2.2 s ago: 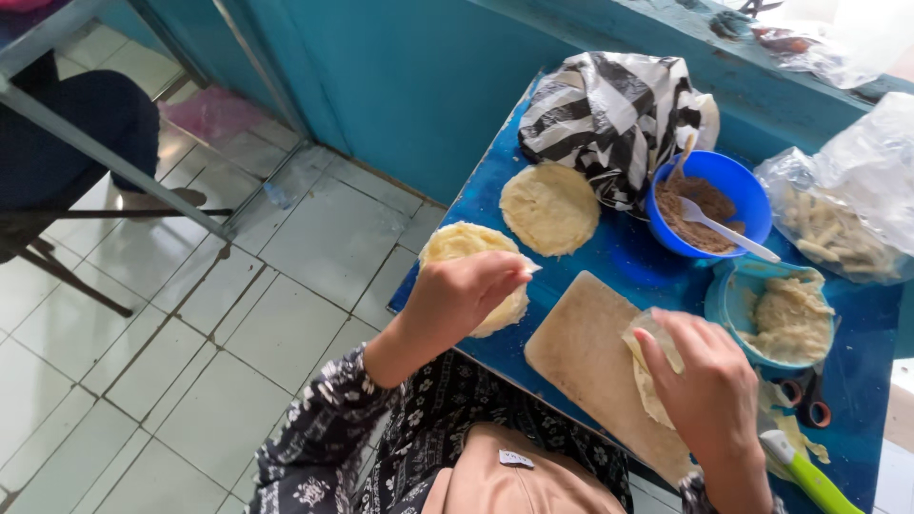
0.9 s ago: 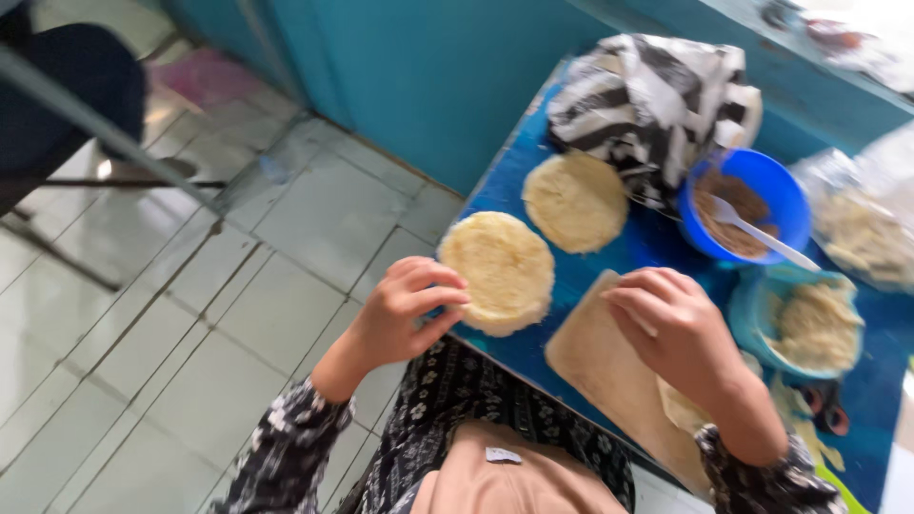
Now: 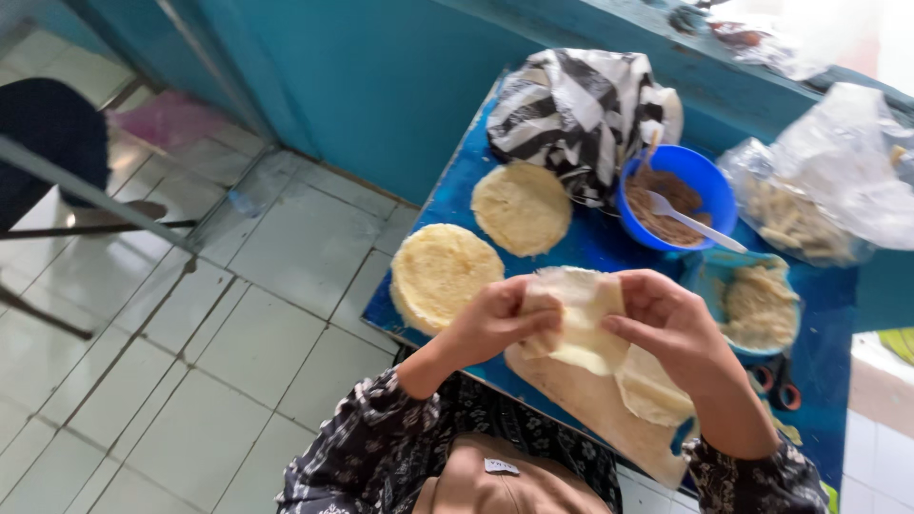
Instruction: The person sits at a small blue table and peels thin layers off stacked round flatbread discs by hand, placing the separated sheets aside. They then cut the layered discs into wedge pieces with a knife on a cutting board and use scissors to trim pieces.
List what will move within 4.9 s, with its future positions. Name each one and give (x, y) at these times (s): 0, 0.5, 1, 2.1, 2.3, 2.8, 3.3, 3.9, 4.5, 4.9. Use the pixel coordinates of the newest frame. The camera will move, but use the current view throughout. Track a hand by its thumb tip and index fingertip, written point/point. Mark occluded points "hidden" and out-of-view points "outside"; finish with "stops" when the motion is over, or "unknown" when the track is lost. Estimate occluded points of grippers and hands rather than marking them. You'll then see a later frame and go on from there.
thin round flatbread sheet: (574, 320) (457, 278) (451, 277) (445, 274) (445, 274) hidden hidden hidden hidden hidden
thin round flatbread sheet: (656, 388) (656, 388) (656, 388) (565, 361) (532, 363) (421, 289) (417, 252) (433, 281) (446, 273) (445, 275)
left hand: (556, 318)/(565, 302) (432, 256)/(425, 253) (425, 257)/(402, 236) (561, 346)/(558, 335) (521, 351)/(524, 338) (417, 290)/(419, 284) (413, 248)/(412, 236) (420, 247)/(418, 243) (439, 252)/(437, 225) (476, 291)/(466, 246)
right hand: (613, 321)/(609, 295) (486, 253)/(498, 252) (510, 275)/(529, 264) (603, 346)/(581, 338) (575, 348)/(566, 340) (484, 301)/(466, 289) (504, 247)/(501, 237) (491, 244)/(492, 243) (499, 244)/(503, 242) (511, 229)/(516, 226)

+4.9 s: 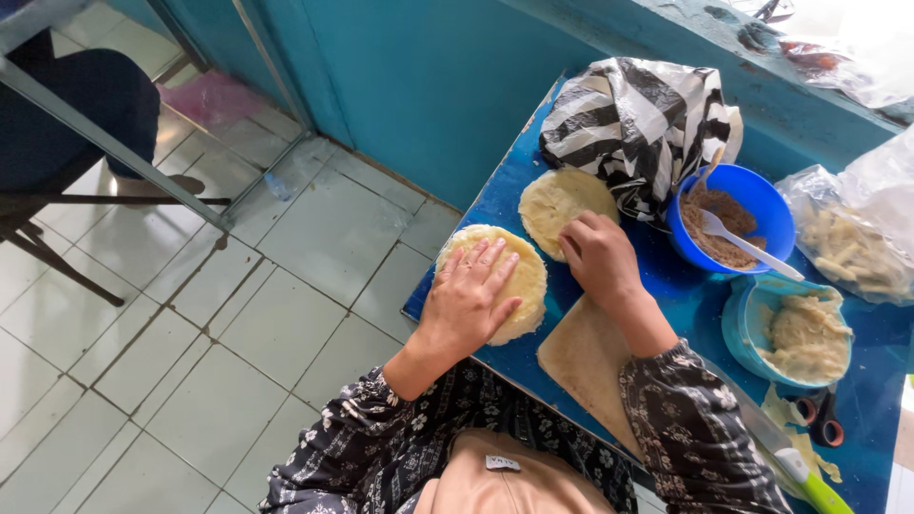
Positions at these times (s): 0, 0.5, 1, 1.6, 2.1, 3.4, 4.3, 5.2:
small layered flatbread disc: (567, 211) (568, 215) (598, 233) (642, 365) (638, 381) (632, 399) (646, 403) (712, 394)
thin round flatbread sheet: hidden hidden hidden hidden hidden hidden (616, 398) (545, 353)
left hand: (518, 299)/(512, 253) (553, 297)/(551, 263) (565, 314)/(567, 275) (629, 397)/(626, 379) (625, 394)/(627, 381) (632, 421)/(627, 414) (611, 381)/(625, 374) (557, 348)/(574, 327)
right hand: (557, 239)/(562, 236) (573, 230)/(572, 219) (628, 231)/(626, 234) (637, 389)/(637, 382) (630, 412)/(629, 406) (641, 419)/(640, 408) (687, 420)/(679, 409) (609, 389)/(639, 333)

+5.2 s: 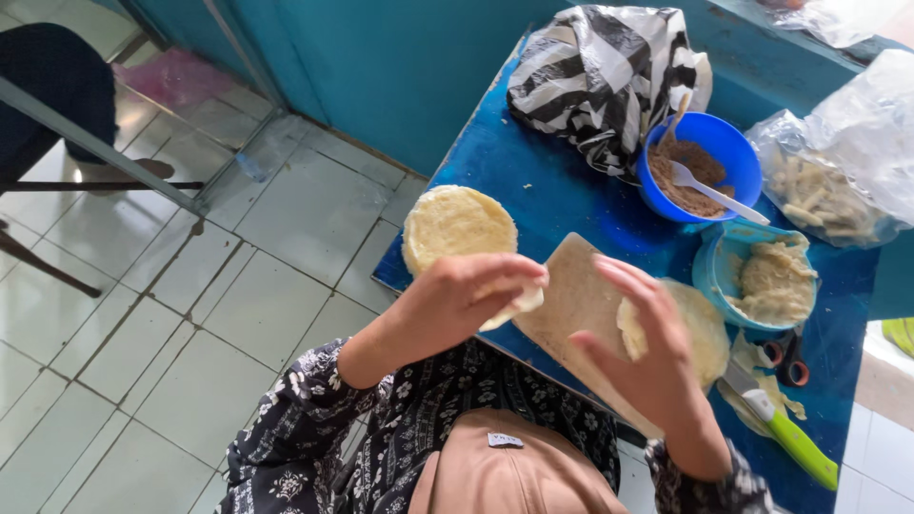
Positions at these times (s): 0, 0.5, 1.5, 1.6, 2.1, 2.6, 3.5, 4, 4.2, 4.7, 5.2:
small layered flatbread disc: (677, 336) (665, 328) (665, 328) (665, 328) (668, 328) (641, 331) (597, 325) (588, 312) stops
thin round flatbread sheet: (511, 303) (495, 349) (463, 239) (462, 241) (461, 240) (461, 240) (461, 240) (461, 240) (461, 240) (461, 240) hidden
thin round flatbread sheet: hidden hidden hidden hidden hidden hidden (641, 344) (756, 334) (569, 319) (516, 295) (469, 236)
left hand: (521, 296)/(537, 273) (452, 318)/(461, 289) (434, 194)/(430, 176) (431, 195)/(428, 177) (523, 300)/(525, 283) (603, 337)/(615, 325) (558, 309)/(562, 309) (575, 307)/(585, 272) (537, 288)/(578, 291) (479, 276)/(491, 258) (439, 189)/(432, 196)
right hand: (576, 335)/(602, 277) (530, 320)/(518, 308) (495, 211)/(503, 207) (494, 211)/(503, 205) (622, 349)/(637, 342) (611, 349)/(607, 345) (691, 361)/(684, 348) (763, 374)/(754, 366) (560, 393)/(568, 368) (548, 267)/(552, 265) (498, 199)/(506, 195)

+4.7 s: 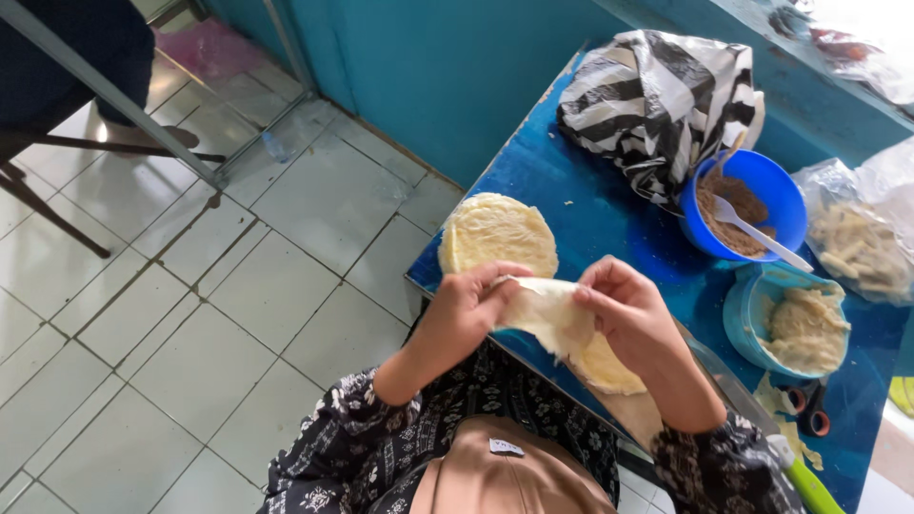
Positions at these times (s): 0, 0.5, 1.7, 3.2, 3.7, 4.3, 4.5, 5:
small layered flatbread disc: (611, 350) (611, 350) (617, 332) (616, 330) (618, 336) (607, 327) stops
thin round flatbread sheet: (547, 314) (502, 249) stops
thin round flatbread sheet: hidden hidden hidden hidden (861, 402) (621, 333) (617, 330) (597, 336)
thin round flatbread sheet: hidden hidden hidden hidden (879, 392) (633, 330) (628, 329) (606, 338)
left hand: (515, 291)/(529, 274) (481, 198)/(472, 205) (551, 324)/(551, 318) (572, 324)/(578, 317) (581, 315)/(590, 291) (589, 324)/(621, 327) (614, 357)/(620, 329) (586, 346)/(595, 330)
right hand: (580, 289)/(584, 287) (535, 215)/(544, 212) (569, 368)/(585, 355) (671, 329)/(666, 324) (896, 413)/(897, 402) (602, 361)/(599, 355) (618, 357)/(612, 355) (616, 352)/(607, 348)

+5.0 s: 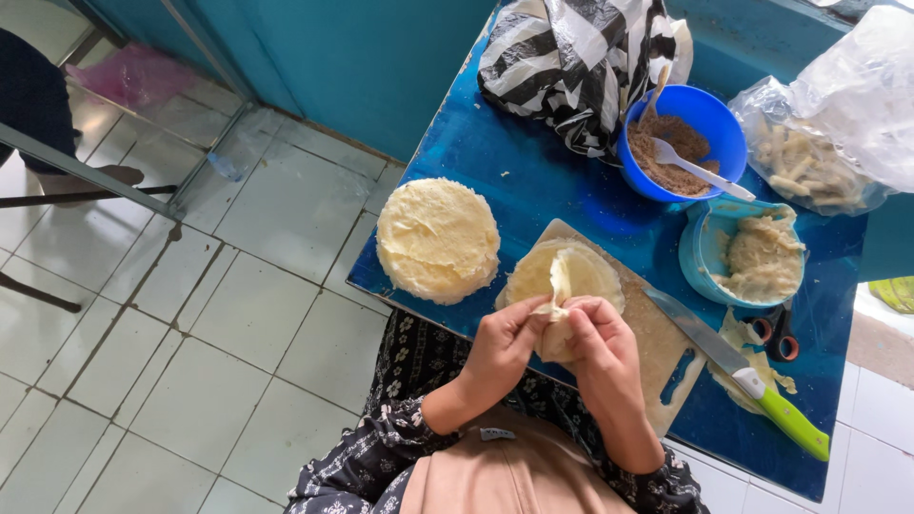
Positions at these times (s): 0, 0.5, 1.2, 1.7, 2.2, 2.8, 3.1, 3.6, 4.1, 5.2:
thin round flatbread sheet: (556, 300) (546, 320) (502, 304) (456, 339) (467, 255) (442, 234) (437, 237) (437, 237) (437, 237) hidden
thin round flatbread sheet: (566, 300) (589, 329) (612, 327) (644, 297) (649, 292) (649, 292) (649, 292) (647, 292) (548, 336) (450, 235)
left hand: (545, 313)/(554, 294) (513, 301)/(535, 298) (437, 279)/(467, 280) (423, 304)/(451, 300) (424, 253)/(432, 238) (407, 207)/(402, 188) (386, 222)/(373, 194) (549, 310)/(561, 296) (546, 325)/(556, 318) (411, 212)/(408, 205)
right hand: (577, 313)/(569, 310) (633, 310)/(614, 300) (665, 331)/(640, 305) (588, 323)/(611, 275) (505, 224)/(502, 223) (473, 199)/(478, 195) (540, 217)/(549, 208) (634, 308)/(644, 302) (569, 340)/(571, 278) (499, 209)/(502, 212)

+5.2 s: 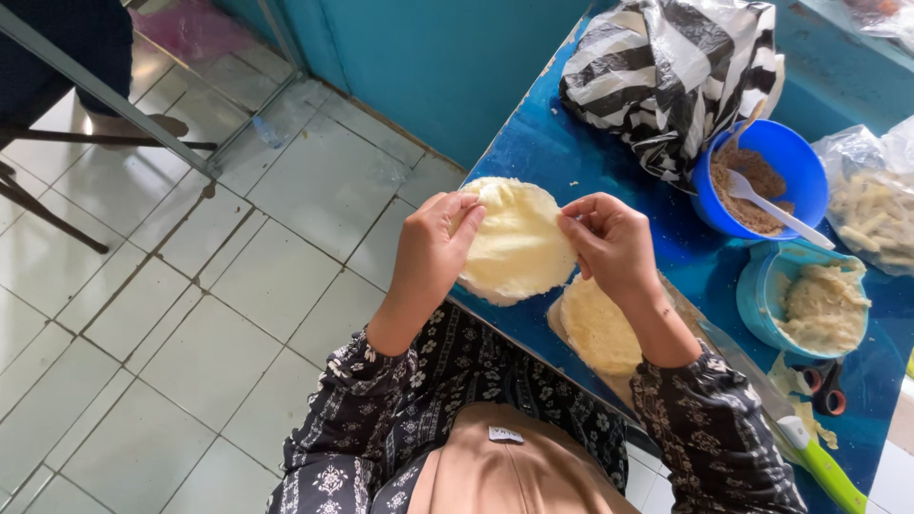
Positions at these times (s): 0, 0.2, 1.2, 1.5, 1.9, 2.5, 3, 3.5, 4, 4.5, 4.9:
small layered flatbread disc: (608, 323) (608, 323) (608, 323) (608, 323) (614, 316) (618, 320) (649, 323) (762, 321) (697, 325) stops
thin round flatbread sheet: hidden hidden hidden hidden hidden hidden (605, 316) (508, 334) (514, 349) (520, 233) (505, 228)
left hand: (481, 212)/(477, 203) (478, 208)/(474, 200) (466, 197)/(463, 198) (490, 210)/(482, 177) (543, 263)/(542, 218) (626, 348)/(629, 335) (556, 302)/(574, 301) (496, 310)/(507, 307) (489, 333)/(500, 302) (483, 197)/(486, 194) (476, 190)/(470, 187)
right hand: (563, 221)/(564, 224) (553, 219)/(557, 218) (509, 295)/(511, 290) (540, 305)/(546, 297) (599, 379)/(605, 361) (635, 348)/(631, 339) (703, 341)/(684, 315) (704, 343)/(730, 335) (552, 339)/(533, 318) (543, 191)/(538, 191) (531, 194)/(539, 186)

